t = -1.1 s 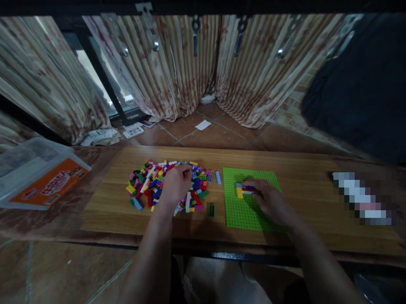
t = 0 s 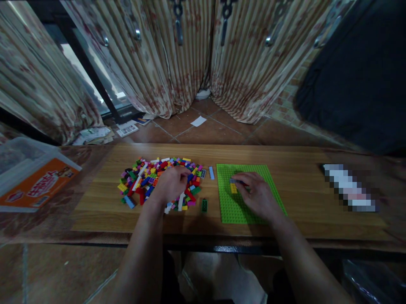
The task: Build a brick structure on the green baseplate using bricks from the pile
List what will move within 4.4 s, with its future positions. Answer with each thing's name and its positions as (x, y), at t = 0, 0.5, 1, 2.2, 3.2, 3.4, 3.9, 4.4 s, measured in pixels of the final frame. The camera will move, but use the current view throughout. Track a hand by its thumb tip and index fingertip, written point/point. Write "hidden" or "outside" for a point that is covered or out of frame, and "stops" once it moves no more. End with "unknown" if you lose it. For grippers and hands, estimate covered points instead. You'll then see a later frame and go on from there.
light blue long brick: (211, 172) (211, 172) (207, 176) (242, 189) (242, 187) stops
left hand: (186, 178)/(193, 176) (191, 175)/(193, 174) (197, 171)/(199, 167) (230, 192)/(237, 186) (230, 197)/(238, 188) (230, 198)/(238, 189) (230, 199)/(237, 189) (228, 192)/(231, 184)
right hand: (237, 183)/(229, 181) (212, 186)/(206, 179) (211, 183)/(207, 183) (252, 190)/(247, 193) (249, 187)/(248, 191) (249, 187)/(248, 192) (250, 185)/(249, 187) (243, 183)/(239, 182)

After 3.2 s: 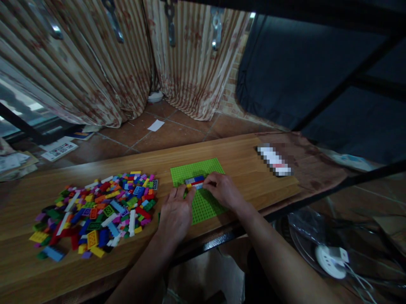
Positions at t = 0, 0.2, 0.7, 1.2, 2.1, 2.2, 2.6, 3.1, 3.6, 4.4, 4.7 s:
left hand: (187, 201)/(194, 189) (188, 202)/(195, 190) (189, 202)/(194, 190) (184, 197)/(187, 187) (185, 200)/(189, 189) (185, 199)/(188, 189) (186, 198)/(188, 190) (184, 195)/(188, 184) (131, 179)/(132, 169) (100, 176)/(101, 171) (103, 176)/(104, 171)
right hand: (204, 185)/(203, 189) (204, 185)/(204, 190) (204, 183)/(204, 186) (197, 183)/(193, 183) (192, 190)/(187, 188) (192, 190)/(187, 189) (192, 188)/(187, 187) (202, 177)/(197, 177) (174, 200)/(170, 200) (159, 228)/(150, 221) (156, 222)/(146, 217)

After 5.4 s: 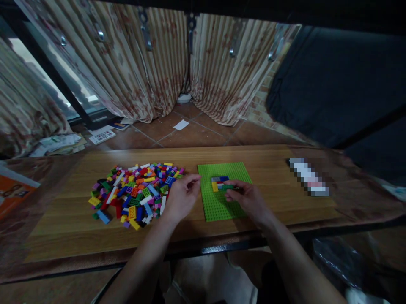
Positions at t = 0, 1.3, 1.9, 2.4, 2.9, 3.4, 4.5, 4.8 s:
dark green brick: (225, 187) (218, 193) stops
dark green brick: (179, 195) (179, 195) (179, 195) (179, 195) (179, 195) (179, 195) (178, 198) (192, 194)
left hand: (200, 182)/(205, 180) (211, 196)/(215, 185) (212, 195)/(215, 191) (214, 200)/(215, 197) (214, 200)/(216, 196) (210, 192)/(212, 186) (162, 167)/(162, 162) (178, 170)/(178, 166)
right hand: (224, 191)/(223, 185) (224, 196)/(220, 191) (223, 195)/(219, 192) (223, 193)/(219, 194) (222, 194)/(219, 194) (235, 179)/(230, 180) (179, 202)/(175, 197) (194, 197)/(190, 194)

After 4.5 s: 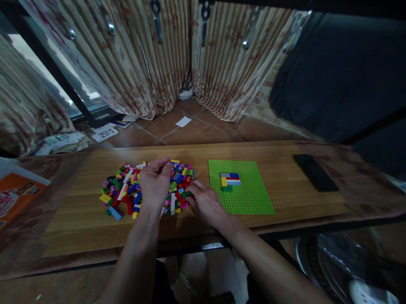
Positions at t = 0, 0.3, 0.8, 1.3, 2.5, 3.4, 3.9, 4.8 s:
dark green brick: (187, 194) (201, 190) (237, 187) (237, 188) (236, 188) (238, 187) (235, 187) (233, 188)
left hand: (172, 164)/(171, 159) (188, 167)/(187, 163) (222, 189)/(226, 184) (228, 195)/(234, 187) (228, 197)/(233, 188) (220, 186)/(222, 179) (226, 191)/(231, 186) (225, 195)/(229, 187)
right hand: (188, 198)/(184, 194) (203, 193)/(200, 190) (242, 190)/(236, 187) (241, 189)/(235, 188) (239, 189)/(234, 190) (244, 181)/(242, 183) (237, 187)/(238, 186) (235, 186)/(237, 187)

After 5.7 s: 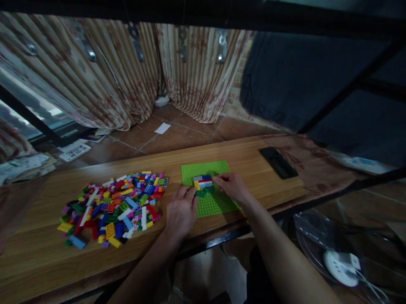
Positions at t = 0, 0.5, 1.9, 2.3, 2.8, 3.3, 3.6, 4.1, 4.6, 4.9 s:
left hand: (195, 197)/(197, 190) (197, 195)/(196, 193) (196, 191)/(194, 193) (196, 191)/(194, 193) (193, 190)/(194, 194) (217, 207)/(214, 193) (217, 207)/(214, 193) (181, 190)/(187, 186) (127, 178)/(132, 174) (136, 178)/(141, 175)
right hand: (213, 178)/(214, 185) (204, 189)/(204, 189) (204, 189)/(202, 192) (204, 189)/(203, 192) (215, 175)/(212, 178) (218, 174)/(215, 178) (214, 175)/(211, 178) (194, 177)/(193, 179) (149, 222)/(148, 213) (156, 211)/(148, 209)

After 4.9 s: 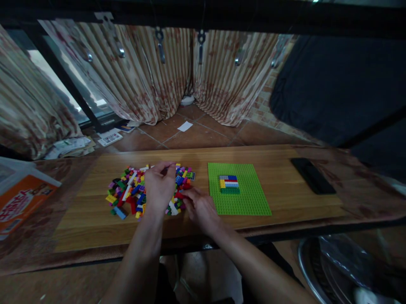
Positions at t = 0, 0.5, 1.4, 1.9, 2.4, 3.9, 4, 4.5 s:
red long brick: (181, 196) (225, 181) (238, 185) (236, 186) (230, 183) (230, 188) stops
left hand: (174, 166)/(177, 164) (209, 178)/(212, 177) (218, 191)/(220, 187) (221, 193)/(222, 188) (221, 193)/(222, 188) (223, 197)/(224, 191) (224, 198)/(224, 191) (216, 190)/(215, 182)
right hand: (185, 199)/(178, 196) (230, 181)/(227, 179) (244, 186)/(242, 186) (243, 186)/(241, 187) (236, 185)/(233, 185) (234, 184)/(234, 186) (235, 184)/(234, 186) (250, 174)/(246, 177)

